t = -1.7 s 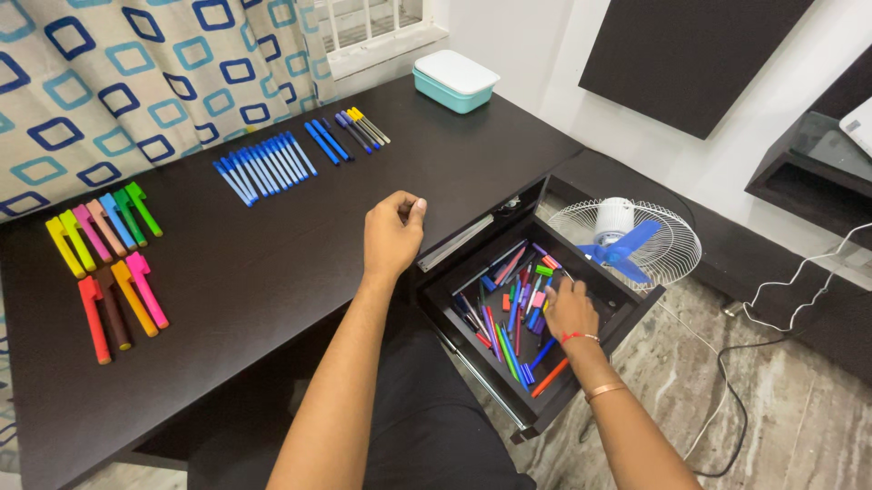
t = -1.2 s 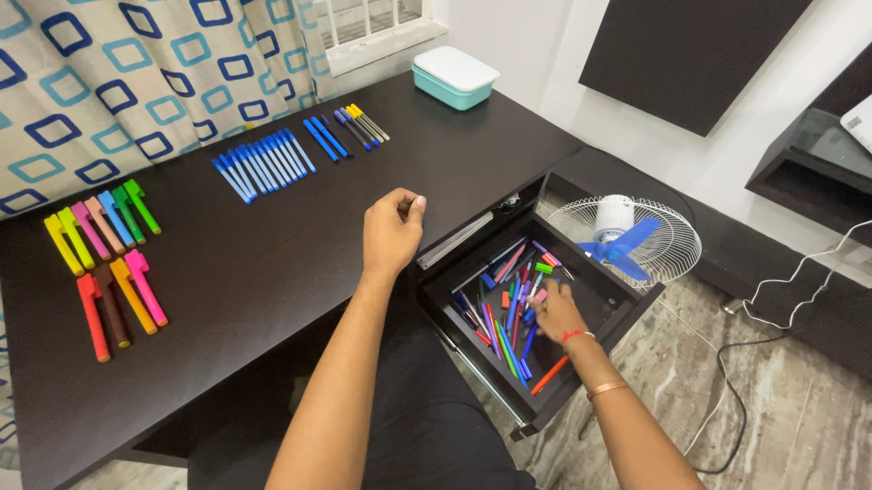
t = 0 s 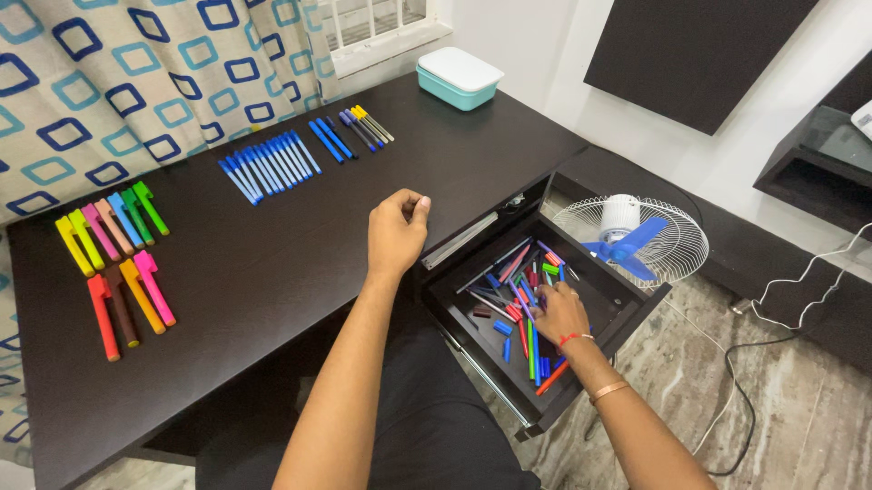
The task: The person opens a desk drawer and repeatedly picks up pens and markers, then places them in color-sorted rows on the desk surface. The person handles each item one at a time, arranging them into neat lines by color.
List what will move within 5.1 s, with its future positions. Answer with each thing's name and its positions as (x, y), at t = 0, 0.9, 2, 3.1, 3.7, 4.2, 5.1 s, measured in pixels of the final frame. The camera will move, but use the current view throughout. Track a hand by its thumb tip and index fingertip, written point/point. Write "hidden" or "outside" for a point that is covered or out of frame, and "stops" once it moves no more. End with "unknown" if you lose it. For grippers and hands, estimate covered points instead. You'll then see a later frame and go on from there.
purple pen: (529, 295) (530, 308) (508, 225) (409, 179) (387, 177) (307, 206) (307, 218)
left hand: (426, 198)/(425, 204) (426, 200)/(426, 206) (428, 199)/(427, 201) (419, 193)/(409, 189) (387, 195)/(380, 185) (300, 217)/(296, 213) (303, 224)/(297, 220)
right hand: (533, 312)/(538, 295) (525, 296)/(535, 288) (510, 226)/(515, 221) (418, 167)/(416, 167) (397, 188)/(401, 187) (393, 191)/(398, 193) (393, 192)/(398, 193)

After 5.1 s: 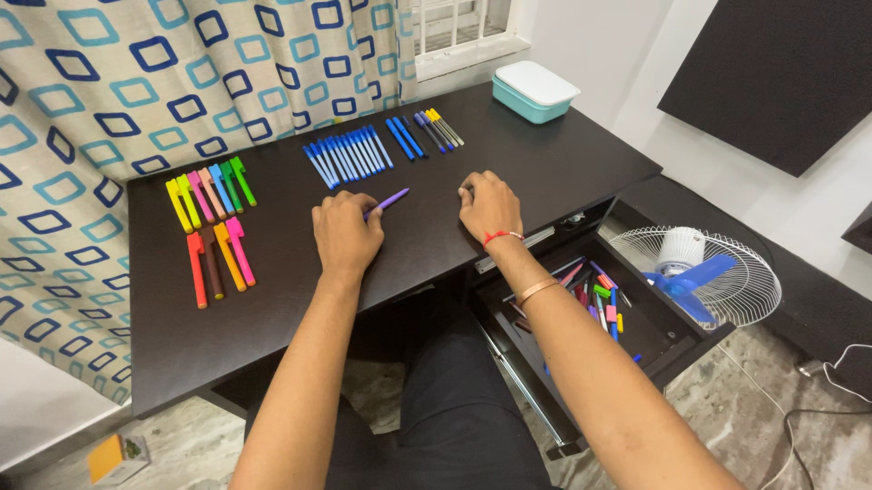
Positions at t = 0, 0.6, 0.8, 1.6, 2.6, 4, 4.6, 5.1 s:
left hand: (377, 211)/(373, 207) (377, 208)/(371, 204) (373, 202)/(370, 202) (467, 193)/(467, 185) (476, 209)/(472, 198) stops
right hand: (461, 191)/(465, 193) (462, 191)/(464, 193) (460, 190)/(465, 193) (469, 192)/(470, 190) (586, 309)/(586, 302) (587, 316)/(597, 296) (590, 307)/(607, 293) (602, 302)/(612, 290)

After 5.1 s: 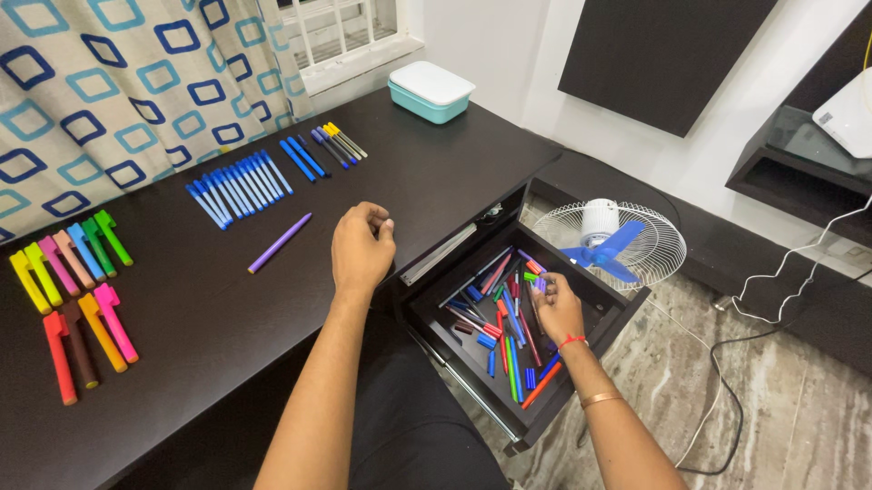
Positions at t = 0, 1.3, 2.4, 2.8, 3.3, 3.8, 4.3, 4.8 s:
purple pen cap: (540, 284) (552, 293) (536, 317) (523, 245) (395, 194) (350, 199) (339, 200) (339, 207)
left hand: (389, 223)/(384, 218) (387, 224)/(383, 218) (388, 223)/(383, 217) (387, 223)/(382, 217) (365, 216)/(353, 206) (335, 205)/(319, 207) (304, 223)/(298, 215) (271, 241)/(256, 235)
right hand: (536, 290)/(543, 276) (535, 286)/(545, 288) (529, 319)/(535, 311) (514, 246)/(520, 236) (375, 198)/(395, 181) (339, 201)/(346, 188) (339, 208)/(339, 188) (337, 215)/(336, 191)

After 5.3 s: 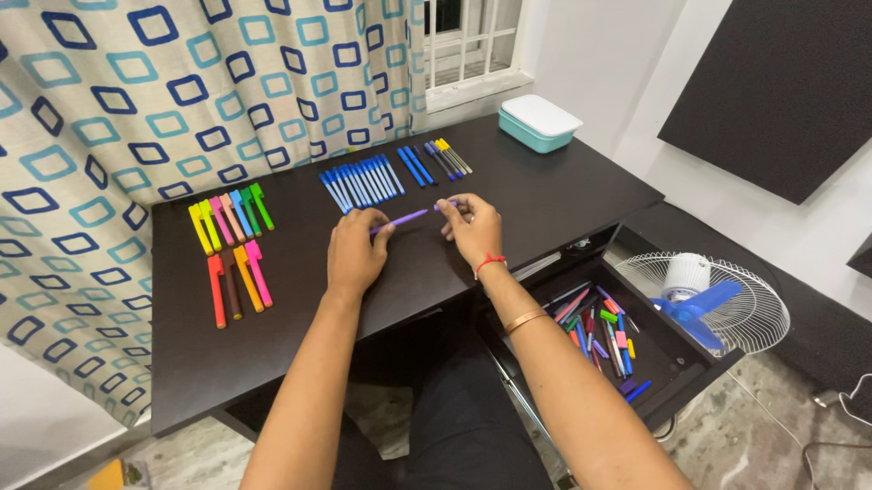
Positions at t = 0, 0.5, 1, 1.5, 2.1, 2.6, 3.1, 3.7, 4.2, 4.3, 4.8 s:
purple pen: (398, 222) (400, 219) (401, 220) (405, 222) (405, 223) (408, 215) (350, 217) (278, 251) (273, 258) stops
purple pen cap: (444, 206) (440, 210) (432, 213) (425, 215) (423, 219) (426, 205) (356, 198) (276, 234) (270, 243) stops
left hand: (391, 228)/(384, 225) (392, 224)/(386, 220) (391, 224)/(387, 221) (398, 231)/(392, 221) (397, 231)/(393, 223) (398, 229)/(391, 226) (348, 231)/(341, 230) (282, 255)/(270, 263) (278, 264)/(267, 266) stops
right hand: (440, 202)/(445, 203) (442, 200)/(443, 214) (435, 204)/(433, 212) stops

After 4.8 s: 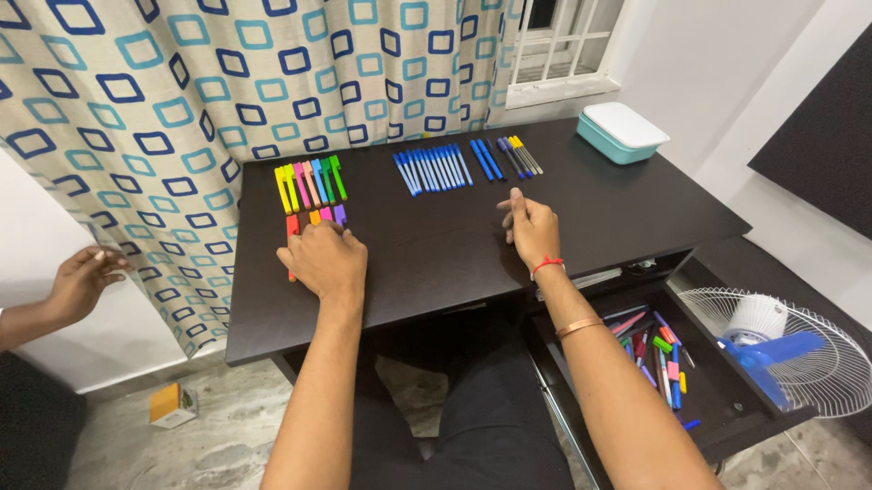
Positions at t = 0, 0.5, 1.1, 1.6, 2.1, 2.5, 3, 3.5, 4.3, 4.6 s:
left hand: (346, 234)/(336, 235) (345, 231)/(336, 229) (473, 217)/(466, 212) (522, 206)/(522, 207) (534, 219)/(532, 218) (541, 223)/(537, 223) stops
right hand: (513, 189)/(499, 209) (514, 188)/(499, 208) (516, 189)/(500, 208) (534, 189)/(523, 209) (561, 256)/(539, 250) (653, 350)/(664, 346) (648, 379)/(669, 367) (592, 391)/(589, 358) (640, 372)/(642, 352) (649, 372)/(645, 353)

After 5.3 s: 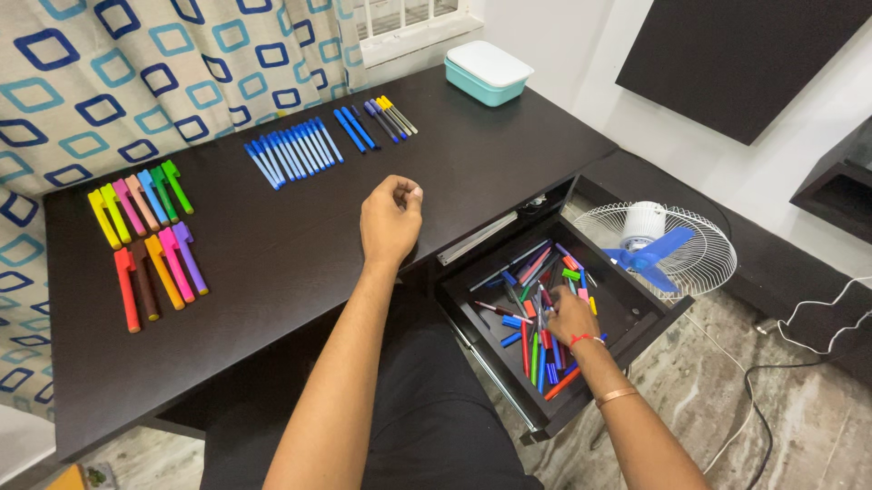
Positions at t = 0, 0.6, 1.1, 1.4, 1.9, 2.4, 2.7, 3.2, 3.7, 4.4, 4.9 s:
gray-blue pen: hidden (542, 308) (558, 273) (554, 195) (423, 182) (397, 175) (394, 174) (312, 194) (297, 214) (297, 218) (288, 223)
left hand: (417, 191)/(415, 193) (418, 192)/(415, 193) (420, 191)/(417, 191) (419, 190)/(418, 189) (412, 177)/(414, 181) (397, 178)/(397, 181) (392, 185)/(391, 182) (309, 202)/(305, 195) (294, 219)/(294, 212) (291, 215)/(290, 207) (384, 207)/(380, 197)
right hand: (547, 311)/(553, 293) (530, 323)/(548, 315) (554, 277)/(563, 270) (544, 203)/(560, 193) (424, 194)/(430, 184) (413, 188)/(414, 187) (401, 191)/(406, 188) stops

